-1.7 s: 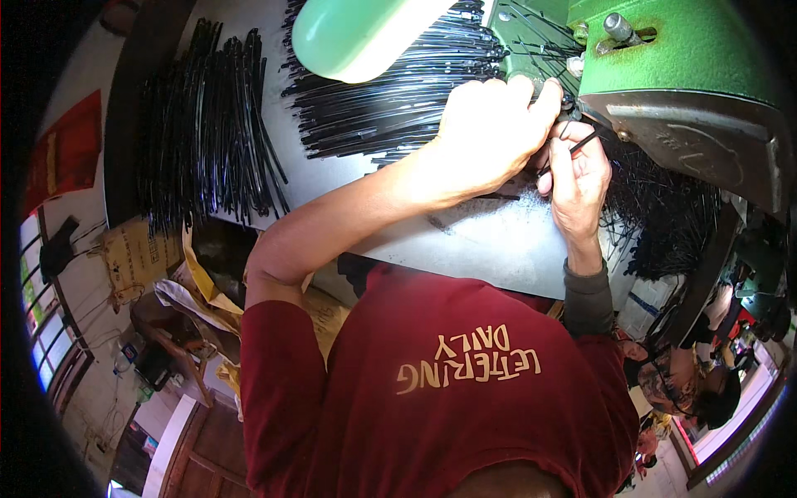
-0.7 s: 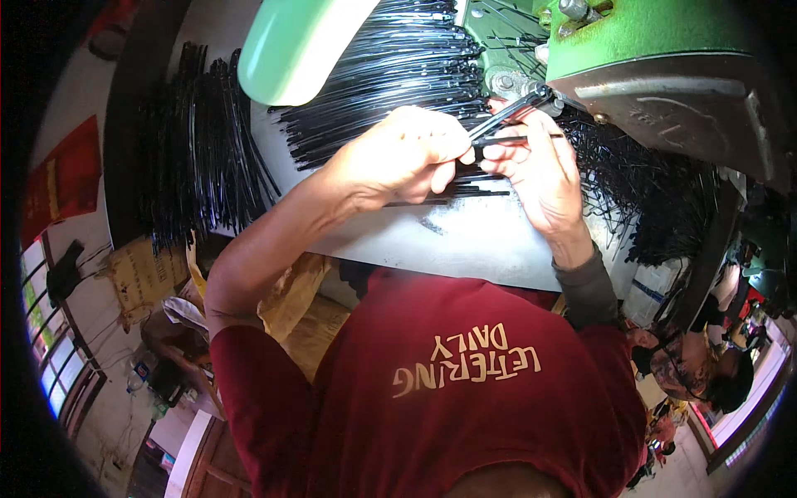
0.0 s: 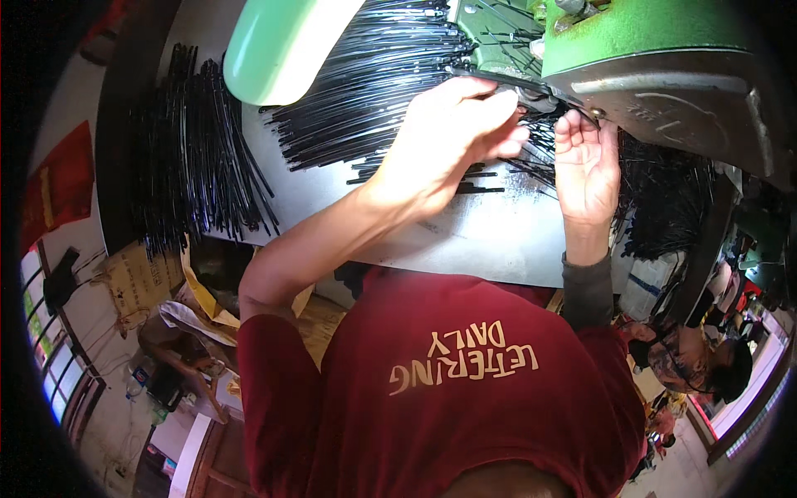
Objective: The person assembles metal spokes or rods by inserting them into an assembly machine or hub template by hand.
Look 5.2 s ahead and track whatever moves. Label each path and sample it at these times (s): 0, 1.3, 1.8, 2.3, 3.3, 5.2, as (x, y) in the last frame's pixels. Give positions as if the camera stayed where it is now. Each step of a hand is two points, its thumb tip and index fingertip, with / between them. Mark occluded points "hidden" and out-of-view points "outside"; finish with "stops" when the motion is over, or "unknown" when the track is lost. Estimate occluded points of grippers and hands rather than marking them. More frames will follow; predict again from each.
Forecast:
folded black rib assembly: (498, 78) (548, 151) (536, 208) (534, 223) (504, 251) (507, 255)
left hand: (496, 99)/(505, 95) (510, 105)/(515, 112) (515, 173)/(521, 178) (514, 186)/(518, 192) (493, 208)/(492, 224) (498, 223)/(495, 230)
right hand: (615, 129)/(592, 108) (665, 189)/(678, 172) (658, 182)/(688, 148) (648, 214)/(676, 180) (713, 175)/(720, 170) (711, 164)/(710, 136)

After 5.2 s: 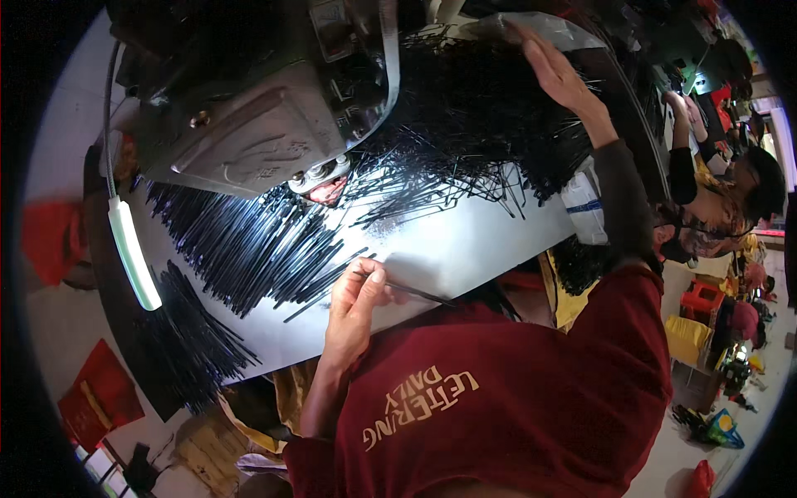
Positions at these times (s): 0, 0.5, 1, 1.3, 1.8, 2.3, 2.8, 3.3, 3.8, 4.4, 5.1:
folded black rib assembly: (405, 290) (403, 291) (348, 287) (320, 290) (325, 268) (330, 268) (332, 266) (326, 260) (337, 247) (334, 237) (317, 251)
thin black wire rod: hidden hidden hidden hidden (395, 247) (386, 238) (379, 231) (384, 217) (370, 258) (363, 249) hidden
left hand: (376, 273)/(382, 279) (383, 278)/(382, 280) (308, 263)/(319, 266) (295, 247)/(302, 248) (324, 203)/(328, 208) (323, 198)/(317, 178) (323, 190)/(320, 171) (322, 187)/(320, 170) (335, 182)/(325, 181) (329, 168)/(317, 168) (302, 182)/(302, 182)
right hand: (529, 51)/(512, 31) (531, 128)/(530, 115) (406, 221)/(399, 214) (354, 222)/(341, 212) (342, 194)/(341, 192) (338, 178)/(337, 180) (342, 166)/(345, 178) (341, 162)/(352, 186) (347, 225)/(358, 252) (340, 206)/(350, 238) (349, 224)/(351, 233)

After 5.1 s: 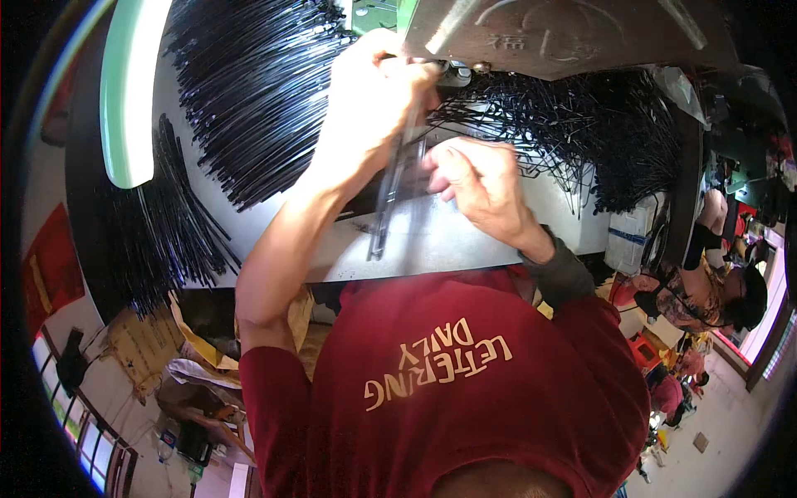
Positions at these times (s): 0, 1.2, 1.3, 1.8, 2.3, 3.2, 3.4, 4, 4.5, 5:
left hand: (423, 72)/(416, 72) (370, 208)/(373, 203) (369, 207)/(372, 202) (371, 211)/(372, 203) (368, 206)/(372, 198) (382, 209)/(371, 198) stops
right hand: (447, 147)/(438, 156) (660, 107)/(657, 100) (640, 123)/(637, 116) (513, 172)/(514, 146) (488, 248)/(494, 243) (481, 189)/(483, 184) (486, 184)/(488, 179) (485, 185)/(483, 176) (484, 181)/(486, 176) (483, 198)/(483, 194)

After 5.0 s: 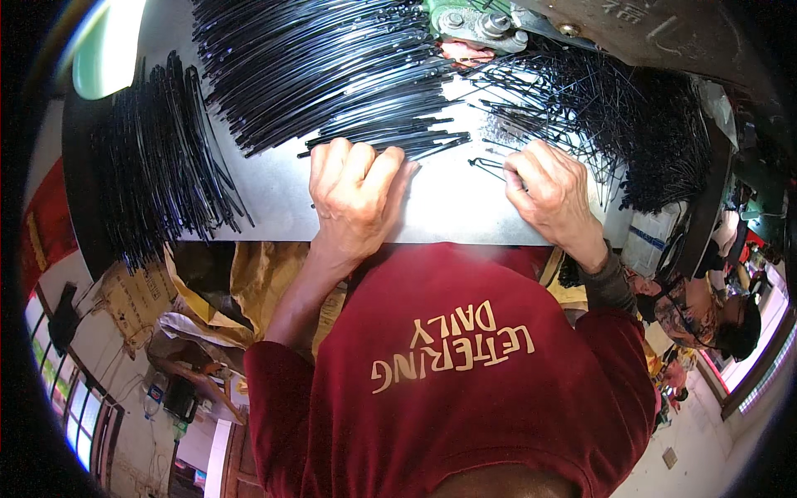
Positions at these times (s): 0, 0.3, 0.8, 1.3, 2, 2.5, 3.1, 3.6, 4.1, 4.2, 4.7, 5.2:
thin hooked wire: (494, 174) (494, 173) (492, 161) (493, 159) (495, 156) (497, 159) (497, 159) (497, 159) (497, 159) (497, 159) hidden hidden
right hand: (517, 173)/(519, 169) (517, 173)/(517, 166) (512, 175)/(511, 168) (524, 157)/(525, 147) (526, 151)/(522, 126) (547, 133)/(554, 117) (530, 170)/(536, 161) (553, 160)/(555, 158) (562, 155)/(568, 153) (567, 157)/(566, 152) (509, 171)/(507, 152) (605, 204)/(614, 200)

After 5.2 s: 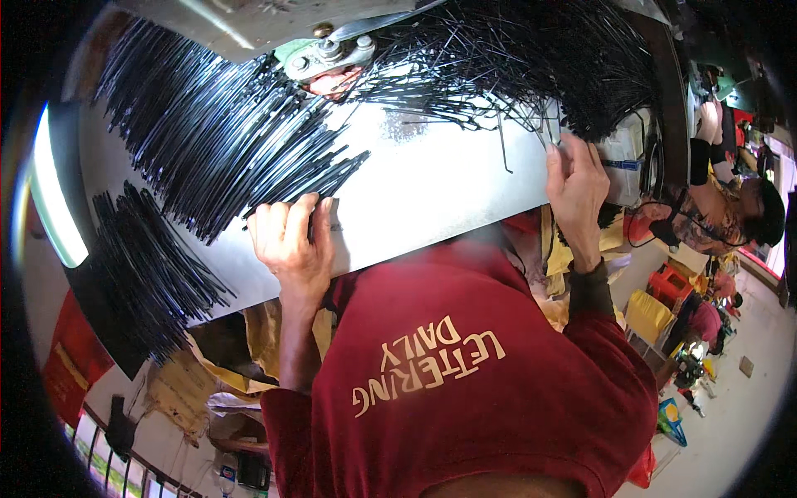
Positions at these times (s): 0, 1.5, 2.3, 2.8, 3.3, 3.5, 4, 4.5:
thin hooked wire: (503, 144) (499, 141) (468, 180) (434, 205) (395, 233) (396, 195) (370, 98) hidden
long black rib: hidden hidden hidden hidden (286, 168) (274, 177) (301, 145) (300, 105)
left hand: (322, 203)/(314, 196) (322, 203)/(315, 198) (330, 205)/(317, 207) (313, 207)/(310, 196) (274, 194)/(275, 173) (267, 203)/(267, 178) (297, 162)/(301, 148) (293, 127)/(300, 110)
right hand: (552, 150)/(560, 141) (494, 169)/(492, 177) (486, 188)/(490, 178) (429, 164)/(428, 158) (411, 230)/(412, 217) (417, 203)/(411, 193) (348, 124)/(347, 85) (333, 140)/(332, 130)

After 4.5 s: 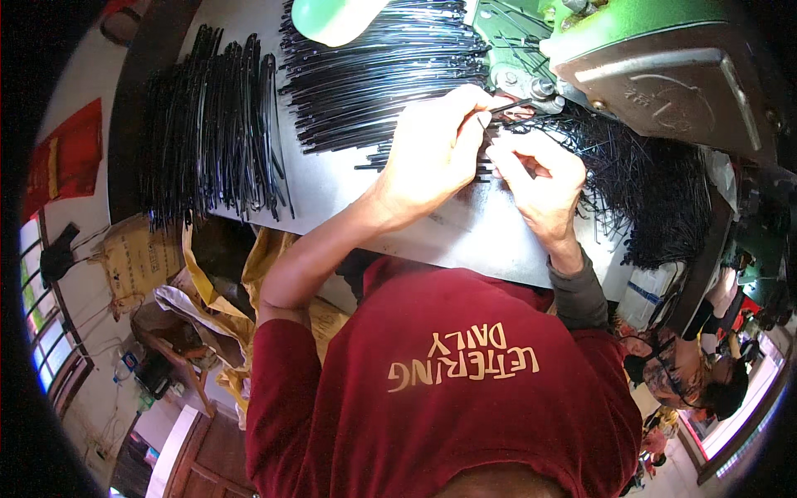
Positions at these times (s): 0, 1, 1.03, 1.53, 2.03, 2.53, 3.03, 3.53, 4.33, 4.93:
long black rib: (496, 110) (520, 93) (525, 93) (541, 92) (544, 92) hidden hidden hidden hidden hidden
short black metal strip: hidden hidden hidden hidden hidden (514, 149) (487, 151) (462, 190) (445, 202) (503, 222)
left hand: (479, 120)/(491, 112) (490, 110)/(516, 85) (494, 110)/(521, 83) (514, 113)/(529, 91) (513, 108)/(530, 86) (408, 105)/(404, 79) (214, 130)/(210, 102) (221, 25)/(215, 17) (430, 66)/(425, 54) (432, 50)/(432, 49)
right hand: (494, 152)/(497, 144) (531, 129)/(527, 117) (535, 128)/(530, 116) (545, 120)/(541, 111) (549, 120)/(541, 113) (533, 119)/(514, 123) (499, 130)/(484, 142) (483, 152)/(470, 165) (461, 198)/(452, 188) (524, 230)/(522, 220)

